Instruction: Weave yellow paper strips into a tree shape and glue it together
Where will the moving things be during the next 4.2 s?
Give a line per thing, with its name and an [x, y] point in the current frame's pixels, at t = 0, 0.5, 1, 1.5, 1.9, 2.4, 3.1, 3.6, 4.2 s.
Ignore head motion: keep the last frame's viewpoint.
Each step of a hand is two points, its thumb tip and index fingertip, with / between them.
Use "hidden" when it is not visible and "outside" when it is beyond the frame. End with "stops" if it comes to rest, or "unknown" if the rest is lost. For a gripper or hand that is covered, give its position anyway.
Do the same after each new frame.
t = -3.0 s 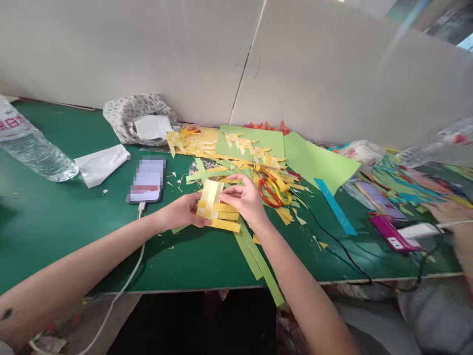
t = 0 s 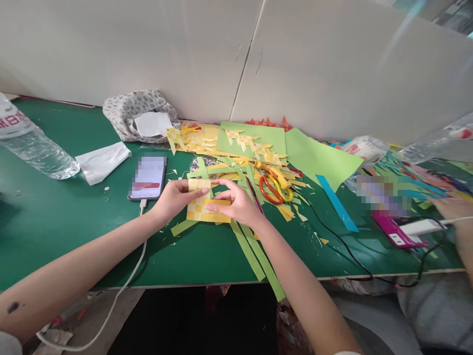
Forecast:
woven yellow paper strips: [204, 204] [203, 200] [202, 198] [200, 194] [204, 203] [206, 201] [211, 201] [214, 205] [215, 200]
right hand: [209, 209]/[211, 183] [214, 204]/[217, 177] [220, 197]/[227, 168] [225, 189]/[230, 168] [205, 202]/[208, 203] [208, 199]/[210, 204] [210, 202]/[216, 205] [209, 206]/[209, 201] [210, 201]/[212, 197]

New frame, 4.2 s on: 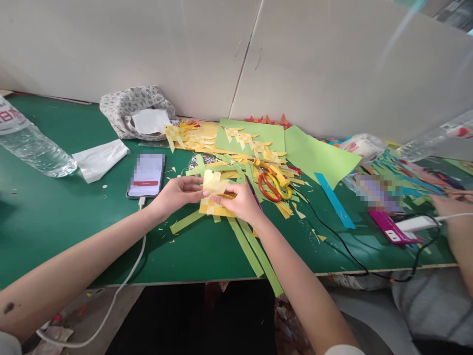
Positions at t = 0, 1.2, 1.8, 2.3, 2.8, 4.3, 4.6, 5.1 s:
woven yellow paper strips: [214, 197] [214, 196] [217, 208] [216, 213] [215, 216] stops
left hand: [209, 197]/[207, 184] [209, 198]/[205, 188] [212, 205]/[209, 198] [201, 216]/[204, 211] [202, 230]/[209, 220] [207, 228]/[212, 223] [207, 228]/[210, 226] [206, 229]/[213, 223]
right hand: [209, 198]/[211, 194] [211, 196]/[212, 193] [213, 194]/[217, 196] [208, 198]/[224, 205] [207, 200]/[217, 206] [205, 207]/[209, 210] [208, 216]/[206, 217] [266, 170]/[273, 161]

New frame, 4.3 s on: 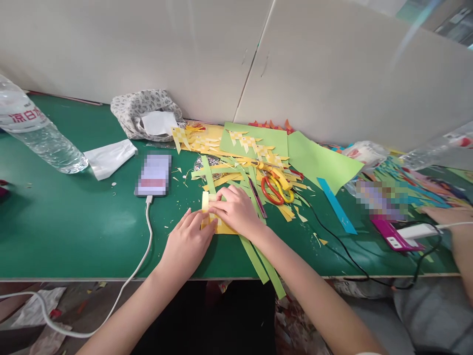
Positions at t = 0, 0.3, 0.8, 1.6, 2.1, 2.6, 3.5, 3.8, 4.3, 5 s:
yellow hot glue gun: [279, 177] [279, 177] [277, 173] [250, 173] [236, 183] [232, 184] stops
right hand: [210, 207]/[213, 210] [213, 216]/[211, 217] [270, 173]/[277, 165] [251, 188]/[258, 165] [247, 193]/[245, 174] [245, 193]/[240, 176] [247, 192]/[241, 176] [247, 191]/[241, 177] [246, 191]/[241, 177] [243, 195]/[238, 180]

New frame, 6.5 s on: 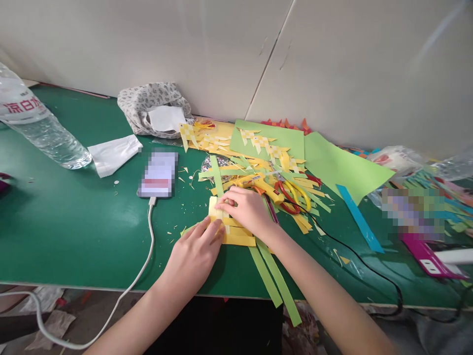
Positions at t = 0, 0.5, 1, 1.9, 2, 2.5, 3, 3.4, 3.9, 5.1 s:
yellow hot glue gun: [259, 183] [259, 183] [259, 183] [259, 183] [259, 183] [259, 183] [259, 183] [259, 183] [261, 184] [256, 196]
left hand: [214, 237]/[222, 230] [214, 239]/[224, 231] [215, 239]/[224, 233] [214, 238]/[220, 230] [215, 235]/[213, 224] [217, 235]/[209, 215] [219, 236]/[217, 219] [223, 241]/[228, 232] [225, 242]/[230, 226] [225, 241]/[229, 226]
right hand: [217, 205]/[221, 207] [217, 202]/[222, 197] [231, 221]/[244, 222] [231, 226]/[229, 215] [231, 227]/[230, 218] [232, 227]/[231, 217] [232, 226]/[230, 216] [237, 224]/[235, 207] [254, 192]/[265, 182] [268, 208]/[275, 210]

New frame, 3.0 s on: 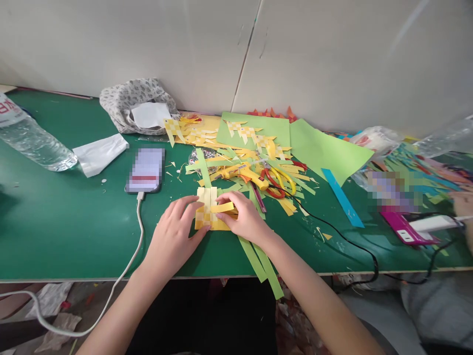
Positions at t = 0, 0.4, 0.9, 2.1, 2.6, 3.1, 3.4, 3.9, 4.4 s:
yellow hot glue gun: [248, 174] [248, 174] [248, 173] [242, 184] [241, 183] [241, 184] [241, 183] [256, 178] [259, 177]
left hand: [206, 222]/[204, 207] [210, 226]/[215, 218] [212, 227]/[217, 212] [212, 227]/[216, 212] [211, 227]/[217, 213] [212, 226]/[215, 213] [212, 227]/[216, 212] stops
right hand: [219, 213]/[217, 203] [221, 209]/[219, 194] [240, 180]/[250, 169] [253, 193]/[259, 194] [253, 193]/[260, 197] [252, 195]/[260, 198] [251, 196]/[257, 198] [256, 192]/[257, 187] [227, 220]/[227, 218]

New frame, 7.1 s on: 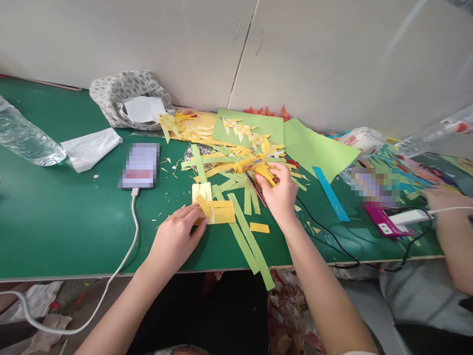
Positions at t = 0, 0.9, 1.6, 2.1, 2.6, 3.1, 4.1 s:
yellow hot glue gun: [256, 165] [240, 192] [241, 192] [245, 193] [234, 192] [222, 192] [234, 196]
left hand: [203, 219]/[203, 223] [202, 220]/[203, 226] [202, 220]/[203, 227] [204, 218]/[204, 221] [201, 219]/[200, 218] [245, 144]/[240, 134] [259, 166]/[256, 173]
right hand: [258, 177]/[267, 166] [255, 203]/[256, 203] [255, 206]/[258, 209] [253, 207]/[261, 208] [249, 202]/[244, 193] [245, 199]/[229, 193] [248, 194]/[245, 195]

